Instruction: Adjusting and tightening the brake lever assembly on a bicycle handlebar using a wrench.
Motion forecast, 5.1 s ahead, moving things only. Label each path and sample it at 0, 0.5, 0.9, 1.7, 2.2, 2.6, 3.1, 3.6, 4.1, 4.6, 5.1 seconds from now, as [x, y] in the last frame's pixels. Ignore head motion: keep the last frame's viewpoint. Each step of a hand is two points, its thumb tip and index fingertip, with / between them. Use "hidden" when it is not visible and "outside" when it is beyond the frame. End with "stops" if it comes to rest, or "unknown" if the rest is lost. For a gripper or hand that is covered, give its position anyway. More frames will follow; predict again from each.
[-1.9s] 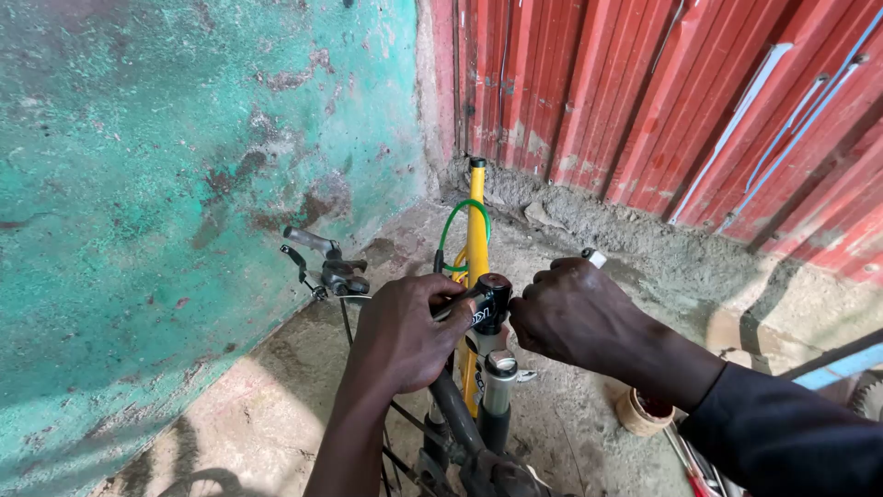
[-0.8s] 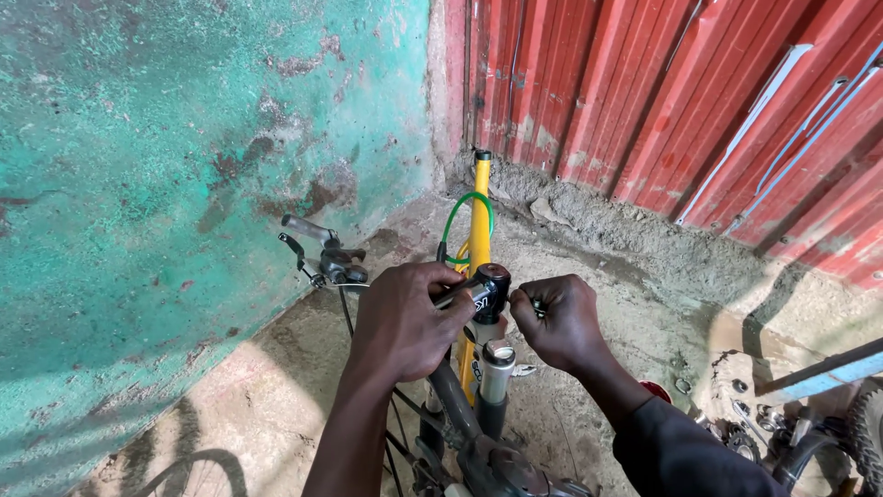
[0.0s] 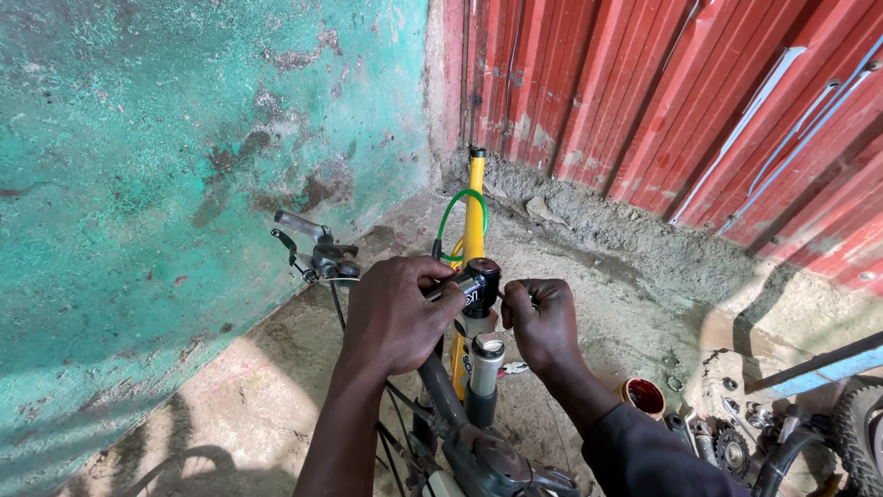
folding hex key multi-tool: [530, 298] [542, 307] [540, 316] [547, 310] [547, 300] [543, 301] [547, 294] [550, 293] [550, 295] [590, 306] hidden
yellow bicycle with black handlebar: [459, 291] [467, 295] [470, 294] [471, 297] [469, 296] [472, 296] [480, 296] [478, 295] [478, 294] [478, 297] [425, 279]
left hand: [455, 287]/[459, 277] [459, 287]/[459, 277] [465, 289]/[469, 277] [470, 288]/[470, 279] [465, 288]/[468, 281] [471, 291]/[472, 280] [470, 293]/[467, 281] [471, 292]/[472, 284] [473, 290]/[475, 280] [472, 294]/[476, 287] [438, 274]/[438, 285]
right hand: [510, 284]/[506, 327] [512, 303]/[526, 332] [516, 305]/[540, 320] [520, 310]/[542, 328] [517, 289]/[548, 311] [515, 288]/[549, 320] [522, 280]/[548, 311] [534, 274]/[534, 317] [531, 276]/[517, 314] [576, 282]/[582, 309] [536, 451]/[535, 417]

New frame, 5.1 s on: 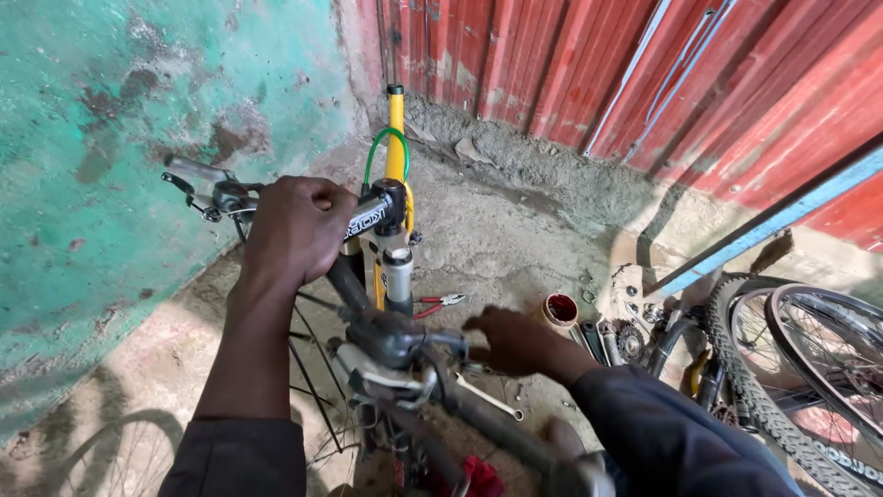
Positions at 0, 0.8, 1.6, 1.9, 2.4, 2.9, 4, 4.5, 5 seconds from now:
yellow bicycle with black handlebar: [359, 224] [414, 245] [378, 228] [392, 245] [428, 265] [394, 267] [439, 280] stops
left hand: [349, 196]/[353, 210] [410, 198]/[399, 179] [345, 290]/[342, 250] [331, 327]/[318, 278] [384, 333]/[366, 281] outside [90, 297]/[132, 281] [85, 301]/[123, 280] [72, 317]/[118, 285]
right hand: [463, 355]/[464, 330] [582, 265]/[615, 290] [476, 421]/[490, 412] [466, 399]/[487, 391] [477, 422]/[479, 421] [627, 294]/[617, 300] [628, 295]/[647, 299] [644, 281]/[654, 293] [646, 277]/[650, 288]

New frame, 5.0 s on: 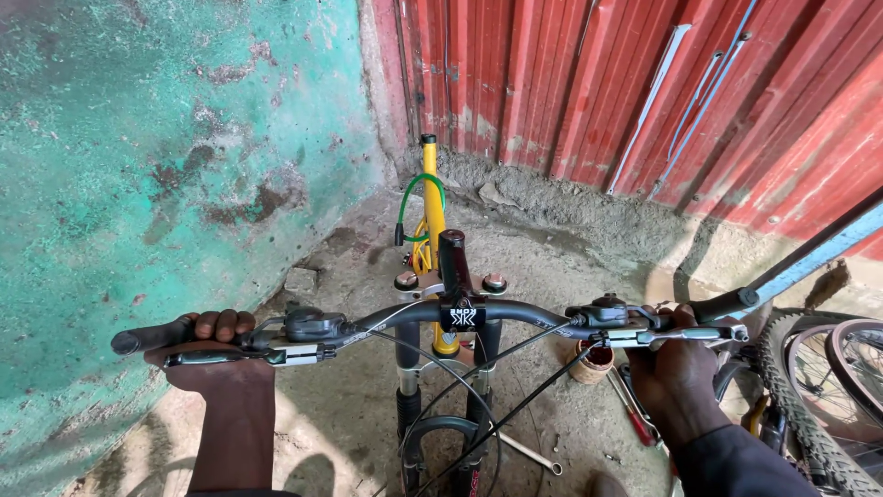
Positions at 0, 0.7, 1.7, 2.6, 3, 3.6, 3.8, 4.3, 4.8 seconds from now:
folding hex key multi-tool: hidden hidden [609, 298] hidden hidden [548, 306] [535, 312] [545, 310] [544, 328]
yellow bicycle with black handlebar: [462, 315] [466, 319] [370, 296] [461, 298] [436, 306] [448, 302] [449, 302] [445, 298] [422, 289]
left hand: [148, 354]/[187, 325] [149, 354]/[187, 330] outside outside [423, 340]/[379, 289] [460, 327]/[421, 262] [467, 328]/[424, 257] [464, 316]/[433, 273] [447, 302]/[404, 276]
right hand: [671, 307]/[675, 318] [673, 309]/[680, 318] [574, 294]/[554, 303] [486, 367]/[475, 345] [468, 371]/[455, 343] [522, 310]/[521, 299] [542, 305]/[509, 293] [517, 314]/[514, 287] [526, 303]/[515, 286]

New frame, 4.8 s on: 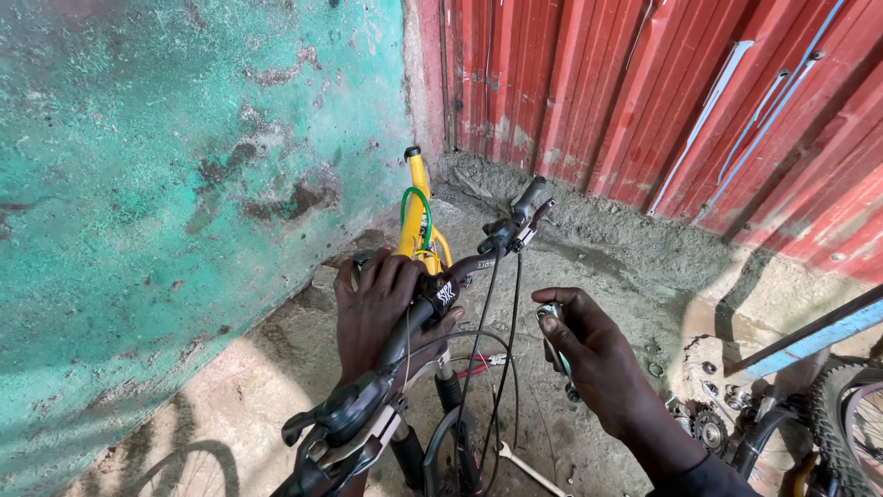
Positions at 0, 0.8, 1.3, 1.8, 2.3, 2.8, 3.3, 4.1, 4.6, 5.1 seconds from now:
folding hex key multi-tool: [560, 348] [562, 338] [562, 350] [558, 352] [545, 349] [539, 350] [504, 313] [444, 251] [464, 268] [465, 271]
yellow bicycle with black handlebar: [440, 295] [461, 293] [465, 292] [462, 291] [468, 292] [464, 291] [460, 289] [441, 291] stops
left hand: [462, 312]/[420, 281] [450, 297]/[437, 265] [450, 301]/[450, 263] [443, 271]/[453, 270] [456, 274]/[466, 271] [448, 272]/[465, 270] [446, 267]/[458, 269] [436, 266]/[446, 261] [430, 250]/[449, 254] [433, 254]/[441, 255]
right hand: [543, 320]/[534, 301] [544, 317]/[546, 293] [544, 318]/[550, 294] [546, 303]/[545, 307] [528, 300]/[530, 313] [522, 289]/[526, 317] [487, 265]/[498, 254] [438, 263]/[427, 232] [462, 241]/[455, 222] [457, 246]/[460, 229]

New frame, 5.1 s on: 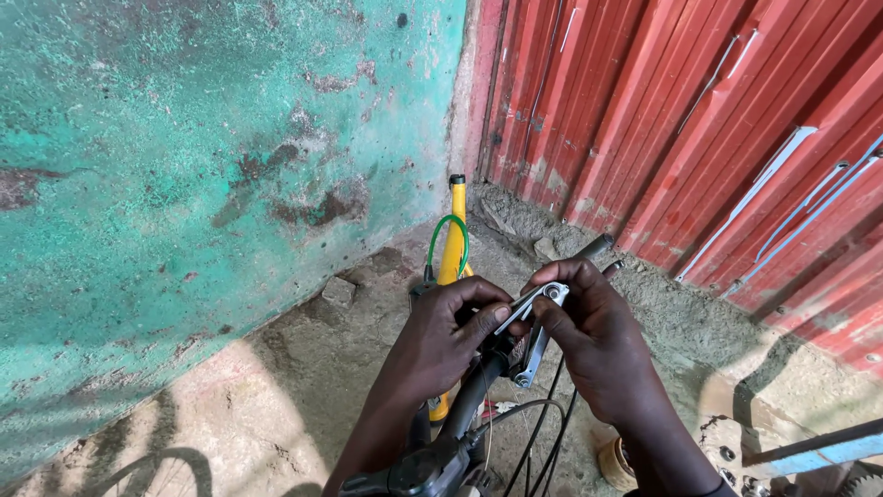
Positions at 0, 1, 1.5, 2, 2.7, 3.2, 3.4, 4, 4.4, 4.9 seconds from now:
folding hex key multi-tool: [538, 331] [544, 334] [546, 316] [550, 320] [610, 312] [587, 373] [591, 379] [623, 377] [591, 392] [579, 402]
yellow bicycle with black handlebar: [499, 351] [500, 349] [500, 349] [500, 349] [500, 349] [493, 339] [504, 341] [527, 348] [523, 349] [519, 350]
left hand: [506, 307]/[512, 309] [508, 307]/[504, 293] [508, 300]/[487, 263] [515, 305]/[514, 299] [478, 281]/[485, 271] [493, 299]/[496, 308] [506, 305]/[513, 320] [524, 318]/[538, 326] stops
right hand: [533, 302]/[538, 284] [535, 302]/[532, 293] [517, 308]/[523, 300] [521, 313]/[522, 303] [647, 260]/[643, 263] [587, 280]/[576, 317] [584, 298]/[547, 315] [625, 320]/[599, 317] [575, 332]/[561, 338] [561, 338]/[549, 335]

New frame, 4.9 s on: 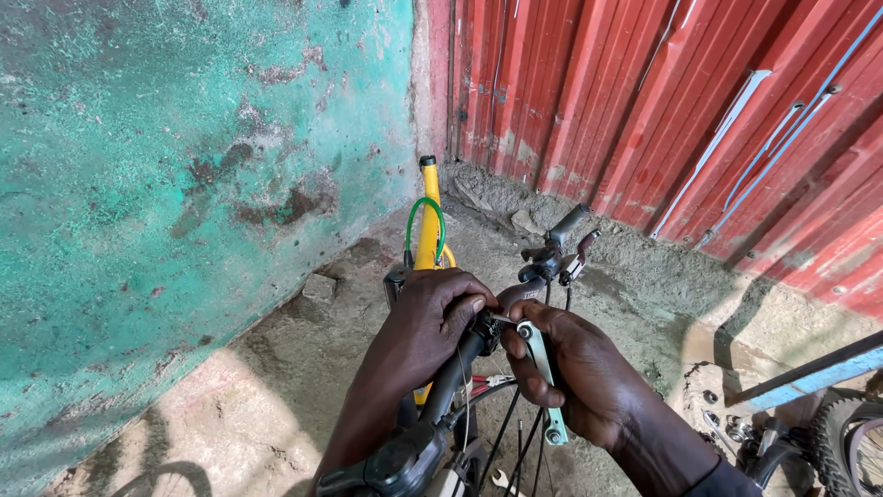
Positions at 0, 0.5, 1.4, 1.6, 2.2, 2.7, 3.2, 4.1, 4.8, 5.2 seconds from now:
folding hex key multi-tool: [542, 376] [551, 368] [558, 361] [556, 359] [546, 314] [546, 310] [550, 304] [536, 311] [537, 297] [541, 306]
yellow bicycle with black handlebar: [481, 331] [486, 328] [490, 318] [491, 318] [497, 318] [500, 314] [499, 307] [491, 314] stops
left hand: [479, 297]/[490, 307] [488, 293]/[497, 305] [463, 304]/[482, 289] [479, 355]/[501, 296] [485, 306]/[490, 303] [480, 309]/[489, 303] [473, 296]/[475, 292] [464, 312]/[474, 301] [470, 322]/[473, 302] [467, 322]/[471, 303]
right hand: [520, 314]/[508, 313] [527, 303]/[524, 308] [535, 299]/[520, 304] [540, 298]/[519, 312] [519, 304]/[518, 319] [519, 311]/[517, 313] [533, 296]/[516, 323] [522, 317]/[526, 339] [511, 298]/[523, 299] [519, 314]/[540, 313]

